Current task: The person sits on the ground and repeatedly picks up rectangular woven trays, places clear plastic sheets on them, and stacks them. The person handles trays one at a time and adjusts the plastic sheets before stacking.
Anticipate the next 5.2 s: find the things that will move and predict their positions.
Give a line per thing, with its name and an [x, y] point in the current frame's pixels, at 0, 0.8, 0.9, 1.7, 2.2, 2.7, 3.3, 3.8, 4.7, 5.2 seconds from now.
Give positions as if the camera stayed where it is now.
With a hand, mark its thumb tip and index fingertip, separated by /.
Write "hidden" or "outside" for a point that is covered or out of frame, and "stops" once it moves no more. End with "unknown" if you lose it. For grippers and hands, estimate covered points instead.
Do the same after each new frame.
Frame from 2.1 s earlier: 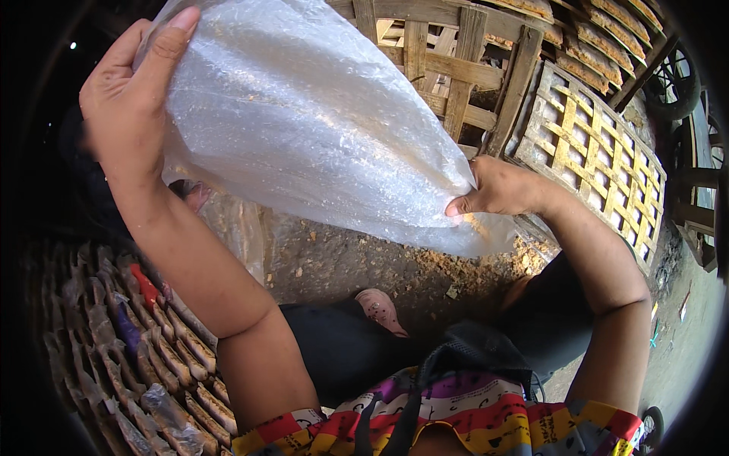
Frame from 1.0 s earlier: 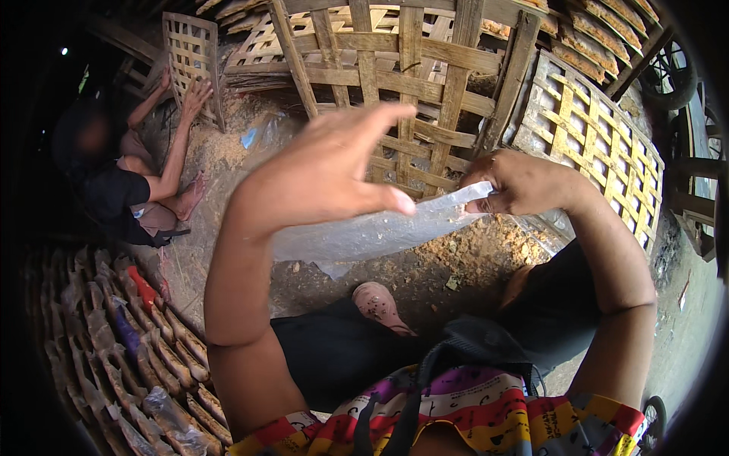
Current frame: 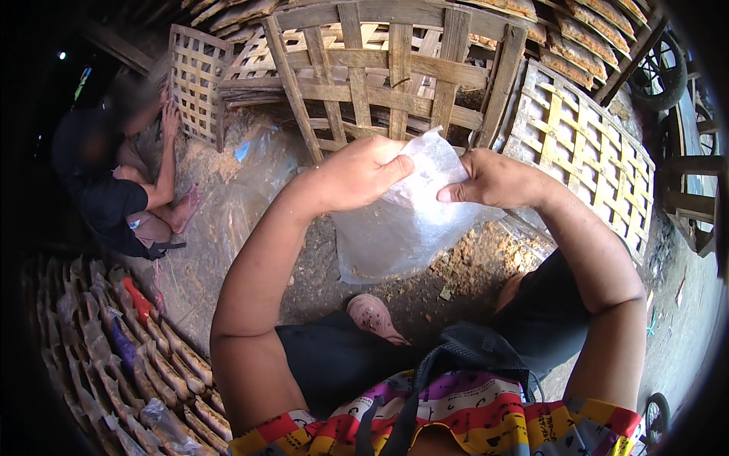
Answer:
translucent white plastic sheet: [404, 219] [393, 176] [425, 206] [410, 166] [416, 166] [367, 127] [357, 115] [322, 96] [279, 109] [266, 131]
left hand: [411, 162]/[408, 172] [354, 94]/[339, 19] [414, 124]/[420, 61] [423, 107]/[410, 94] [431, 90]/[418, 85] [346, 28]/[336, 43] [304, 10]/[306, 24] [211, 1]/[225, 10] [118, 50]/[127, 41] [88, 79]/[97, 71]
right hand: [436, 202]/[438, 188] [459, 173]/[463, 164] [456, 170]/[458, 157] [480, 129]/[484, 116] [461, 138]/[466, 131] [455, 163]/[465, 147] [429, 160]/[444, 148] [443, 169]/[456, 158] [448, 185]/[455, 178] [445, 195]/[450, 185]

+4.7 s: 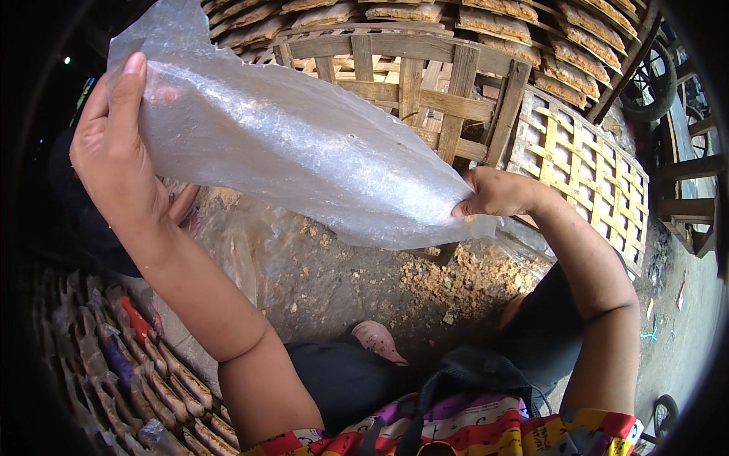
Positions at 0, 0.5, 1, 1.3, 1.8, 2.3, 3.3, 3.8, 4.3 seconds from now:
translucent white plastic sheet: [296, 142] [283, 165] [277, 165] [291, 144] [352, 125] [247, 187] [200, 278] [181, 273] [261, 347]
left hand: [135, 66]/[144, 58] [100, 93]/[109, 85] [75, 133]/[84, 127] [87, 147]/[94, 146] [150, 130]/[161, 126] [117, 144]/[130, 133] unknown
right hand: [452, 214]/[459, 207] [451, 225]/[454, 214] [470, 219]/[474, 206] [528, 145]/[516, 125] [602, 74]/[595, 68] [511, 228]/[509, 224] [359, 249]/[359, 242] [363, 217]/[357, 214] [337, 158]/[328, 112]

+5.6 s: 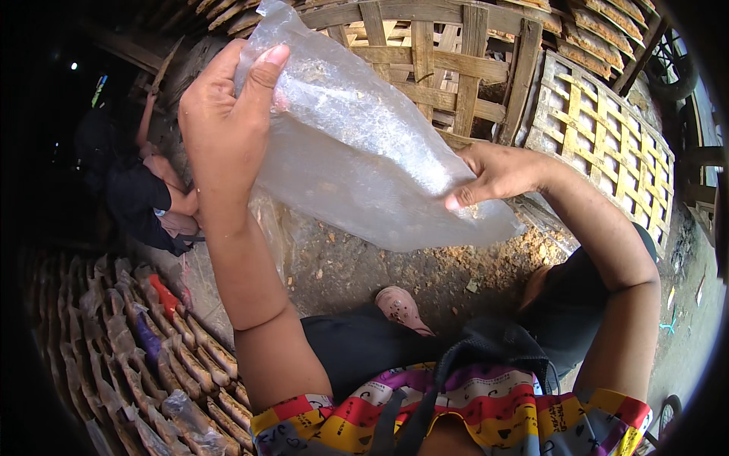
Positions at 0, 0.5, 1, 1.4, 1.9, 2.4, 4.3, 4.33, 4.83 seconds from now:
translucent white plastic sheet: [359, 154] [342, 148] [330, 132] [314, 141] [510, 115] [609, 156] [613, 151] stops
woven bamboo tray: [439, 85] [439, 85] [439, 85] [439, 85] [439, 85] [439, 85] [440, 112] [437, 119] [290, 211]
left hand: [281, 47]/[275, 50] [243, 44]/[243, 58] [203, 37]/[210, 41] [131, 79]/[148, 70] [138, 55]/[166, 26] [575, 32]/[563, 25] [469, 144]/[430, 139] [460, 99]/[415, 105] [233, 143]/[224, 93]
right hand: [447, 202]/[450, 198] [462, 218]/[461, 206] [453, 206]/[450, 195] [500, 211]/[498, 199] [666, 151]/[668, 141] [697, 164]/[696, 168] [509, 97]/[501, 74] [502, 100]/[497, 77] [360, 325]/[298, 291]

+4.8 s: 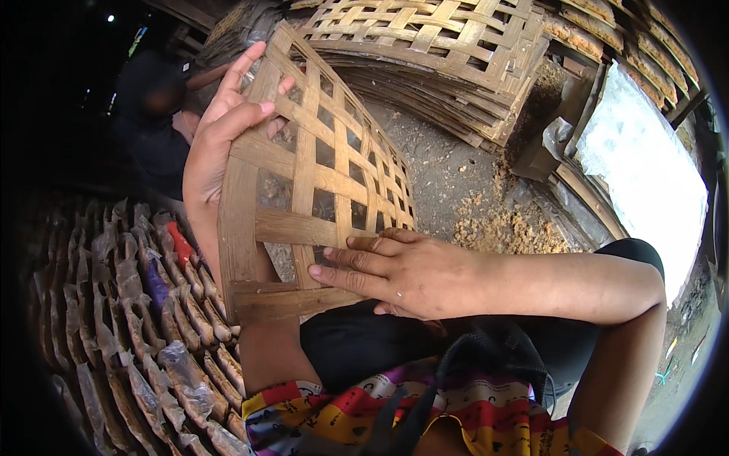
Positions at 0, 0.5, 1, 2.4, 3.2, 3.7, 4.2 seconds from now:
woven bamboo tray: [325, 182] [331, 158] [360, 142] [643, 170] [650, 178] [643, 162] [643, 162]
left hand: [269, 101]/[266, 48] [219, 95]/[199, 86] [230, 75]/[186, 62] [576, 86]/[580, 85] [589, 116]/[588, 99] [462, 195]/[474, 198] [363, 194]/[356, 185]
right hand: [377, 312]/[320, 270] [397, 221]/[393, 144] [464, 43]/[445, 9] [712, 232]/[705, 237] [710, 198]/[708, 198] [664, 221]/[657, 212] unknown

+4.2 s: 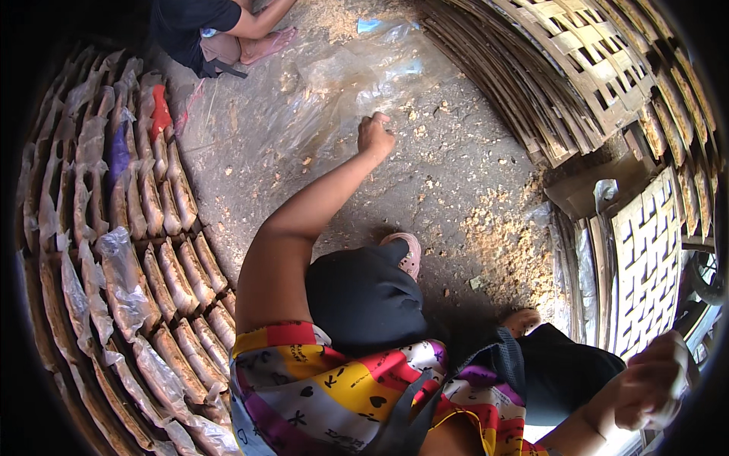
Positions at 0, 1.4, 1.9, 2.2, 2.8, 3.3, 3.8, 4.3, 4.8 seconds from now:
clear brownish plastic sheet: [336, 103] [349, 79] [323, 80] [330, 92] [314, 79] [620, 210] [691, 199] [704, 200] [689, 136]
left hand: [388, 132]/[385, 120] [330, 50]/[325, 49] [318, 92]/[300, 94] [368, 131]/[345, 114] [360, 74]/[357, 77] [619, 125]/[606, 128] [655, 35]/[627, 14] unknown

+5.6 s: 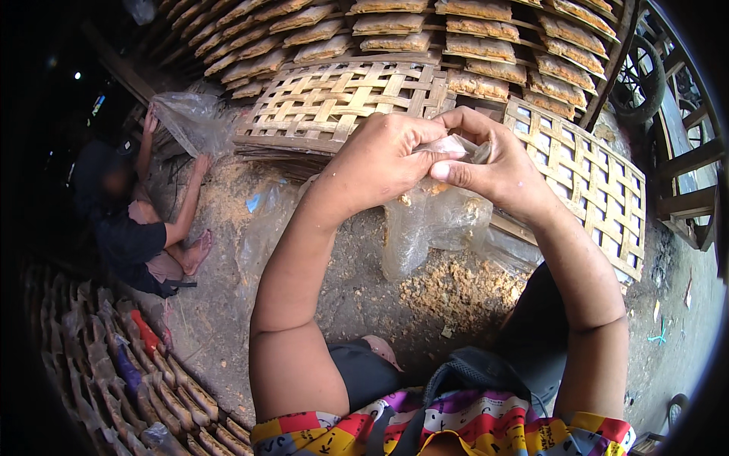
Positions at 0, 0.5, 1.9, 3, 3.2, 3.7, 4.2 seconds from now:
clear brownish plastic sheet: [433, 211] [429, 206] [399, 208] [382, 197] [376, 202] [367, 184] [365, 178]
left hand: [446, 153]/[447, 149] [426, 141]/[414, 150] [410, 142]/[396, 152] [359, 137]/[348, 142] [391, 139]/[373, 108] [328, 82]/[321, 82] [344, 79]/[334, 79]
right hand: [433, 170]/[432, 131] [431, 193]/[418, 167] [432, 193]/[431, 175] [411, 177]/[412, 180] [402, 171]/[407, 175] [425, 215]/[436, 205] [395, 209]/[413, 202]

